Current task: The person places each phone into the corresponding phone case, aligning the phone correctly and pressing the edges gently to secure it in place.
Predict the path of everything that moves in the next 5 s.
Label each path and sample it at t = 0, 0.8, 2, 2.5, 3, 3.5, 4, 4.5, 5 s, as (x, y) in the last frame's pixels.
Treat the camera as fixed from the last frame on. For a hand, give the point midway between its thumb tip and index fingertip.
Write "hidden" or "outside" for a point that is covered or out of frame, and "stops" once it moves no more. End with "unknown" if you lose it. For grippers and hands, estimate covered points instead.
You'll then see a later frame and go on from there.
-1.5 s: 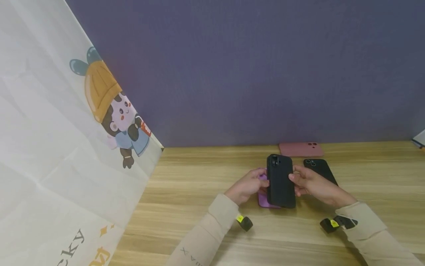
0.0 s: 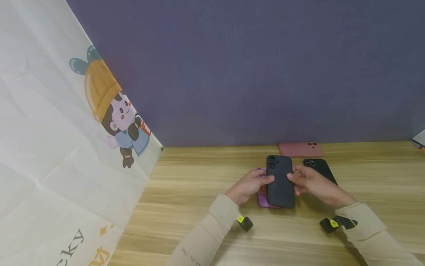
black phone in a black case: (280, 181) (279, 180) (275, 169) (279, 165) stops

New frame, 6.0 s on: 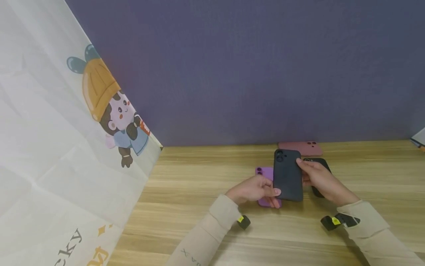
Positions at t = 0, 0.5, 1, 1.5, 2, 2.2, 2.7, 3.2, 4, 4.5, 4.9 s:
black phone in a black case: (288, 174) (288, 176) (285, 178) (282, 182) (279, 186) (279, 187) (278, 188) (279, 191) stops
left hand: (282, 198) (281, 196) (277, 181) (273, 172) (271, 170) (270, 170) (270, 171) (272, 173) stops
right hand: (296, 166) (296, 166) (293, 167) (289, 170) (285, 177) (285, 177) (286, 176) (287, 172) stops

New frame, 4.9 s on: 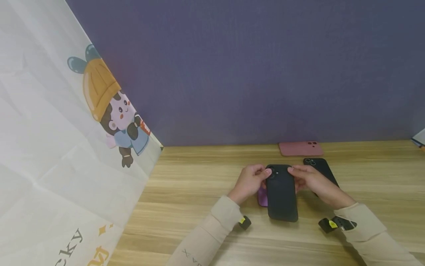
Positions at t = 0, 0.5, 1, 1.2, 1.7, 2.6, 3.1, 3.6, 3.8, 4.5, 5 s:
black phone in a black case: (282, 192) (283, 193) (284, 193) (284, 192) (283, 192) (275, 180) (277, 178) (281, 172) stops
left hand: (273, 175) (273, 175) (274, 176) (274, 176) (273, 175) (263, 166) (265, 165) (274, 174) stops
right hand: (289, 174) (289, 173) (290, 174) (289, 172) (288, 172) (288, 183) (286, 180) (290, 172) stops

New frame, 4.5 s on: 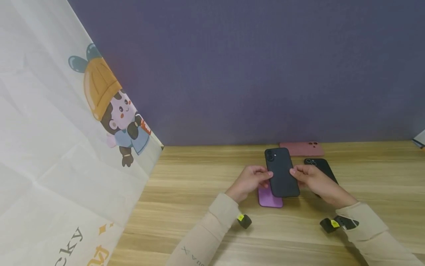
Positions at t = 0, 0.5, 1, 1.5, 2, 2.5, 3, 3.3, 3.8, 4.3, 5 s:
black phone in a black case: (282, 172) (281, 172) (282, 172) (288, 171) (293, 176) (295, 177) stops
left hand: (276, 177) (275, 176) (274, 175) (271, 175) (271, 178) (269, 181) (268, 185) (268, 187) (269, 190) (274, 188) (276, 191)
right hand: (291, 172) (290, 173) (291, 174) (299, 174) (304, 179) (307, 180) (307, 177) (307, 179) (308, 181) (305, 182) (305, 176)

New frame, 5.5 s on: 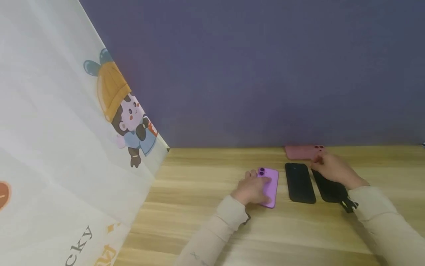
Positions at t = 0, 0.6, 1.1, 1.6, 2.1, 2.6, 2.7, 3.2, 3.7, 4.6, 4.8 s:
pink phone case: (307, 152) (307, 152) (306, 152) (306, 151) (307, 150) (307, 153) (307, 154) (314, 151) (320, 157) (321, 164) (323, 164)
left hand: (274, 191) (277, 193) (276, 193) (277, 193) (277, 192) (276, 193) (276, 193) (277, 193) (274, 192) (265, 185) (264, 186)
right hand: (314, 164) (306, 154) (303, 153) (303, 152) (303, 147) (307, 147) (308, 147) (330, 147) (322, 155) stops

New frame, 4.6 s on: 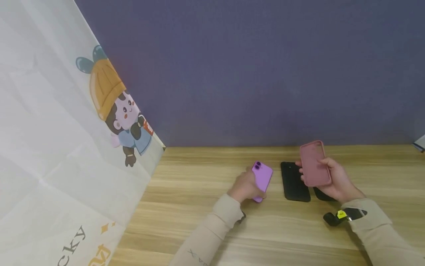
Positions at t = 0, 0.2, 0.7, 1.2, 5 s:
purple phone: (260, 182) (260, 182) (256, 182) (256, 181) (264, 171)
left hand: (260, 185) (260, 185) (256, 183) (256, 182) (261, 172)

